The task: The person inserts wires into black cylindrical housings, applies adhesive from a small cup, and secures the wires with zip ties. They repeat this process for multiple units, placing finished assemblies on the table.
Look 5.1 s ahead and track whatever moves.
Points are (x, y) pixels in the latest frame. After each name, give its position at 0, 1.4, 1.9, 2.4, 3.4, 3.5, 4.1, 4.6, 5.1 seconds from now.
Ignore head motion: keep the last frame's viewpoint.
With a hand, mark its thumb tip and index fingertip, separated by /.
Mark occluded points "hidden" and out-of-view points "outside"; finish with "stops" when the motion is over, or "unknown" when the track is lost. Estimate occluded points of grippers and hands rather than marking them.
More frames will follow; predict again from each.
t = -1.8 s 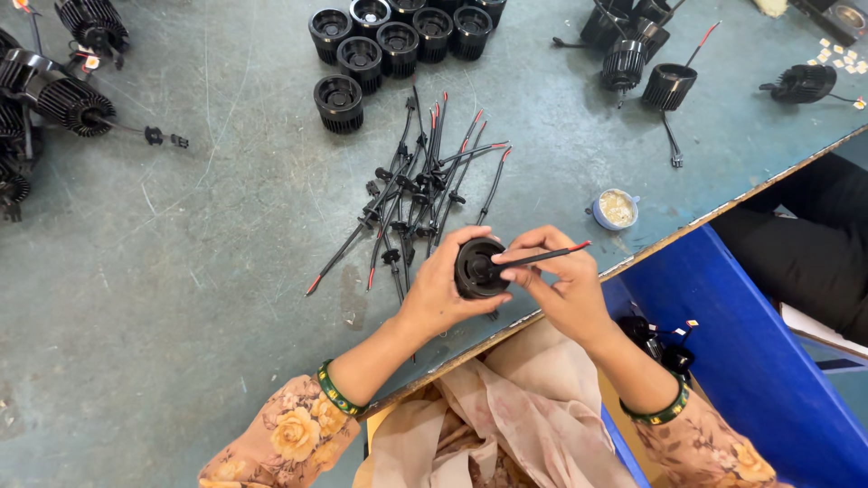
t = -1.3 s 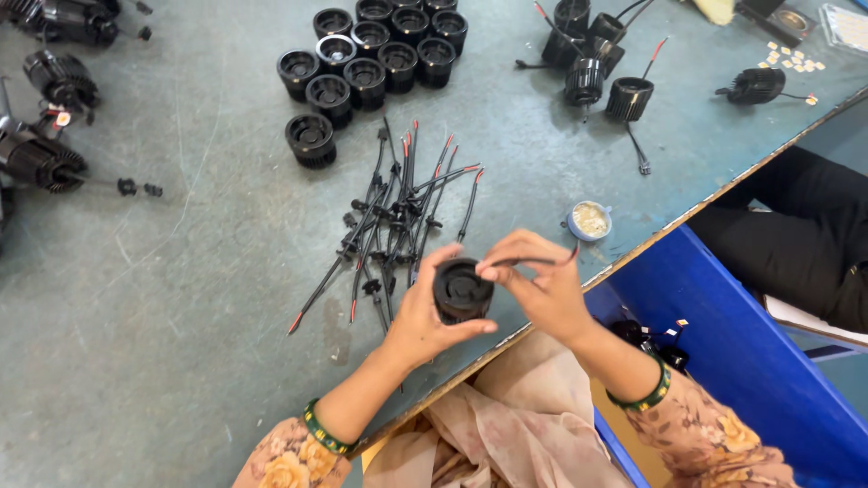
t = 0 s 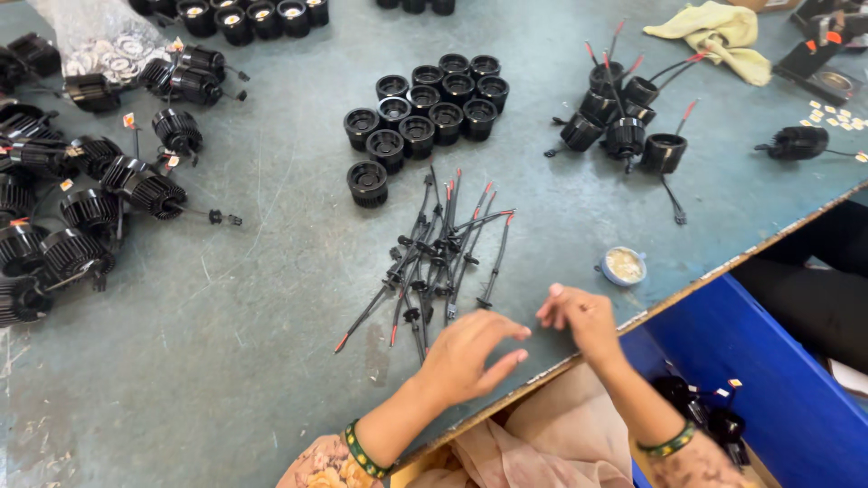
black finned cylindrical housing: (368, 183) (368, 183) (368, 183) (368, 183) (368, 183) (368, 183) (368, 183) (360, 174) (346, 258)
left hand: (521, 357)/(523, 335) (564, 427)/(540, 418) (546, 436)/(543, 434) (621, 397)/(614, 400) unknown
right hand: (553, 282)/(541, 309) (665, 269)/(656, 283) unknown

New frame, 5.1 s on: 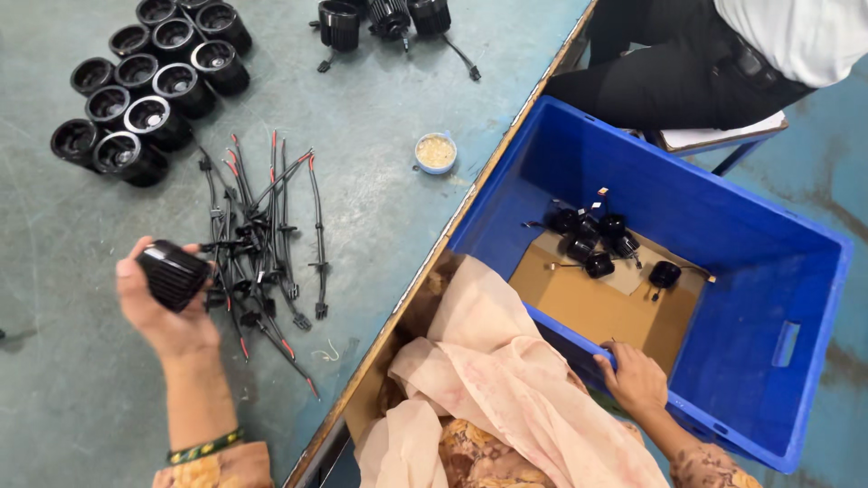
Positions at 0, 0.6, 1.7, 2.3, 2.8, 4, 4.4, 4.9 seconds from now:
black finned cylindrical housing: (172, 275) (200, 285) (274, 252) (297, 243) (297, 241) (306, 259) (329, 268) (317, 266)
black wire with red tip and connector: (320, 233) (320, 233) (320, 233) (320, 233) (320, 233) (320, 233) (324, 191) (368, 155)
left hand: (116, 261)/(143, 235) (172, 302)/(168, 269) (233, 232)/(226, 222) (255, 220)/(245, 210) (247, 223)/(238, 213) (204, 225)/(223, 210) (281, 233)/(266, 211) (265, 222)/(267, 207)
right hand: (589, 346)/(599, 338) (593, 357)/(604, 365) (607, 223)/(597, 229) (525, 192)/(525, 192) (455, 221)/(453, 215) (307, 155)/(315, 147) (296, 147)/(301, 139) (336, 99)/(325, 106)

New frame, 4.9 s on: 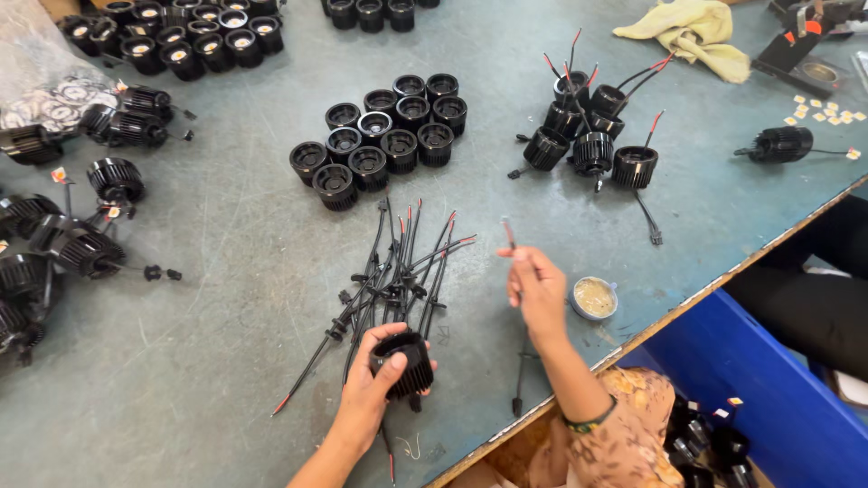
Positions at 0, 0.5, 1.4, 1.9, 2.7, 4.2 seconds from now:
black finned cylindrical housing: (401, 363) (458, 372) (445, 365) (442, 386) (449, 402) (289, 388)
black wire with red tip and connector: (523, 325) (580, 424) (510, 385) hidden hidden (393, 355)
left hand: (402, 358)/(405, 330) (484, 402)/(459, 333) (407, 348)/(458, 343) (437, 399)/(440, 344) (483, 448)/(446, 359) (251, 391)/(296, 357)
right hand: (517, 257)/(502, 255) (559, 352)/(550, 335) (480, 399)/(482, 389) (477, 411)/(478, 398) (490, 403)/(502, 373) (332, 406)/(334, 372)

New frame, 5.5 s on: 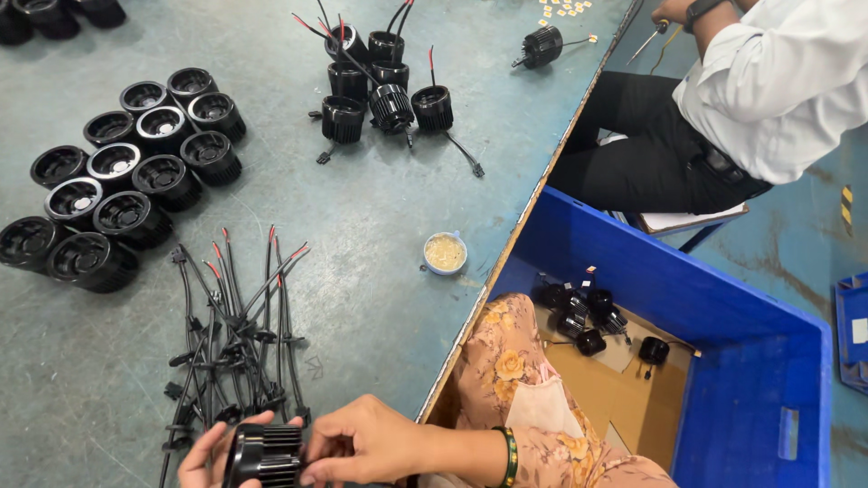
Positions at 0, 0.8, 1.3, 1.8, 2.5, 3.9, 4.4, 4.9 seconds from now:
black finned cylindrical housing: (264, 457) (275, 456) (275, 461) (284, 458) (276, 459) (300, 434) (297, 433) (307, 439)
black wire with red tip and connector: hidden hidden (363, 464) (379, 462) (374, 461) (392, 419) (394, 418) (407, 410)
left hand: (246, 457)/(238, 406) (287, 470)/(262, 438) (291, 474)/(258, 450) (302, 473)/(268, 451) (297, 475)/(265, 451) (321, 445)/(289, 421) (333, 447)/(294, 423) (346, 455)/(305, 436)
right hand: (314, 478)/(324, 471) (321, 457)/(319, 456) (333, 464)/(325, 457) (325, 449)/(324, 434) (325, 452)/(327, 458) (359, 400)/(354, 410) (365, 398)/(363, 403) (372, 394)/(362, 407)

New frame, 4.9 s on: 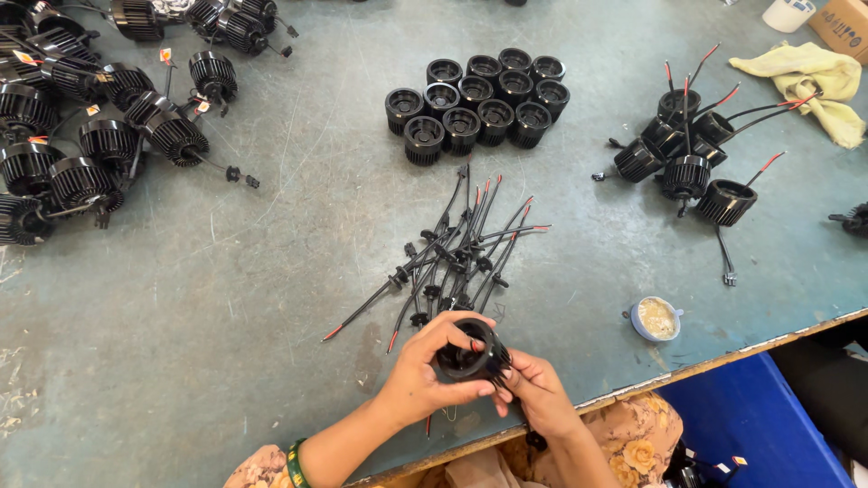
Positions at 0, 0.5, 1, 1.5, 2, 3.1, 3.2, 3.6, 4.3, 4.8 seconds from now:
black finned cylindrical housing: (471, 352) (471, 350) (479, 357) (484, 358) (484, 350) (508, 369) (507, 370) (507, 403) (523, 332) (481, 346)
black wire with red tip and connector: (518, 404) (519, 406) (527, 418) (527, 421) (520, 447) hidden hidden hidden (494, 413) (481, 411)
left hand: (487, 388)/(471, 350) (488, 385)/(473, 344) (496, 399)/(486, 353) (477, 360)/(486, 358) (484, 354)/(479, 351) (497, 367)/(493, 367) (497, 367)/(493, 369) (500, 398)/(499, 395) (501, 390)/(484, 300) (483, 380)/(481, 308)
right hand: (502, 368)/(486, 370) (503, 372)/(497, 378) (505, 381)/(496, 375) (509, 379)/(497, 366) (470, 394)/(505, 327) (484, 386)/(523, 347) (482, 385)/(524, 346) (489, 453)/(497, 359) (499, 369)/(530, 301) (513, 360)/(511, 332)

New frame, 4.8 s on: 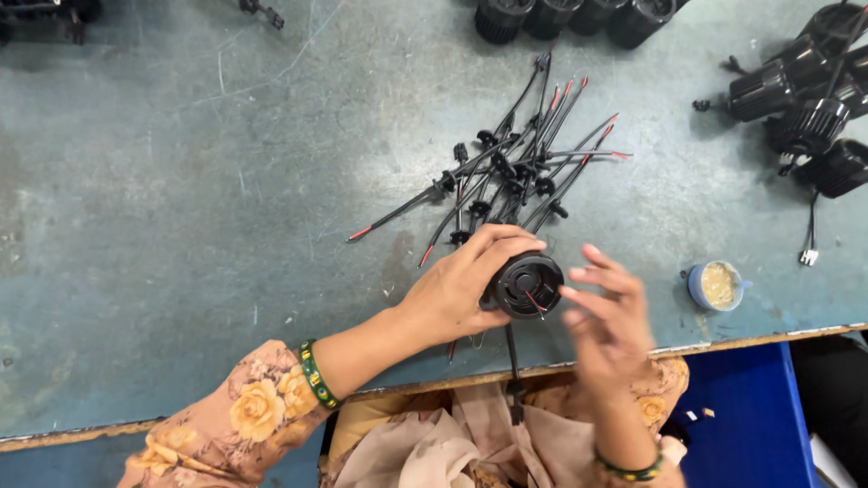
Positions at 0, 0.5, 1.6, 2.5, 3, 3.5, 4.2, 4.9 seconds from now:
black finned cylindrical housing: (525, 285) (521, 310) (511, 354) (504, 323) (504, 322) (501, 324) (504, 329) (506, 332)
black wire with red tip and connector: (511, 350) (501, 372) (437, 398) (453, 386) (451, 384) (451, 386) stops
left hand: (516, 319)/(537, 246) (510, 342)/(536, 271) (509, 396)/(529, 320) (507, 371)/(514, 297) (507, 370)/(511, 293) (505, 372)/(509, 288) (505, 375)/(510, 291) (505, 373)/(515, 297)
right hand: (559, 308)/(565, 279) (560, 334)/(529, 318) (533, 382)/(533, 370) (532, 334)/(529, 324) (536, 327)/(529, 314) (523, 333)/(522, 327) (533, 324)/(521, 320) (538, 337)/(539, 332)

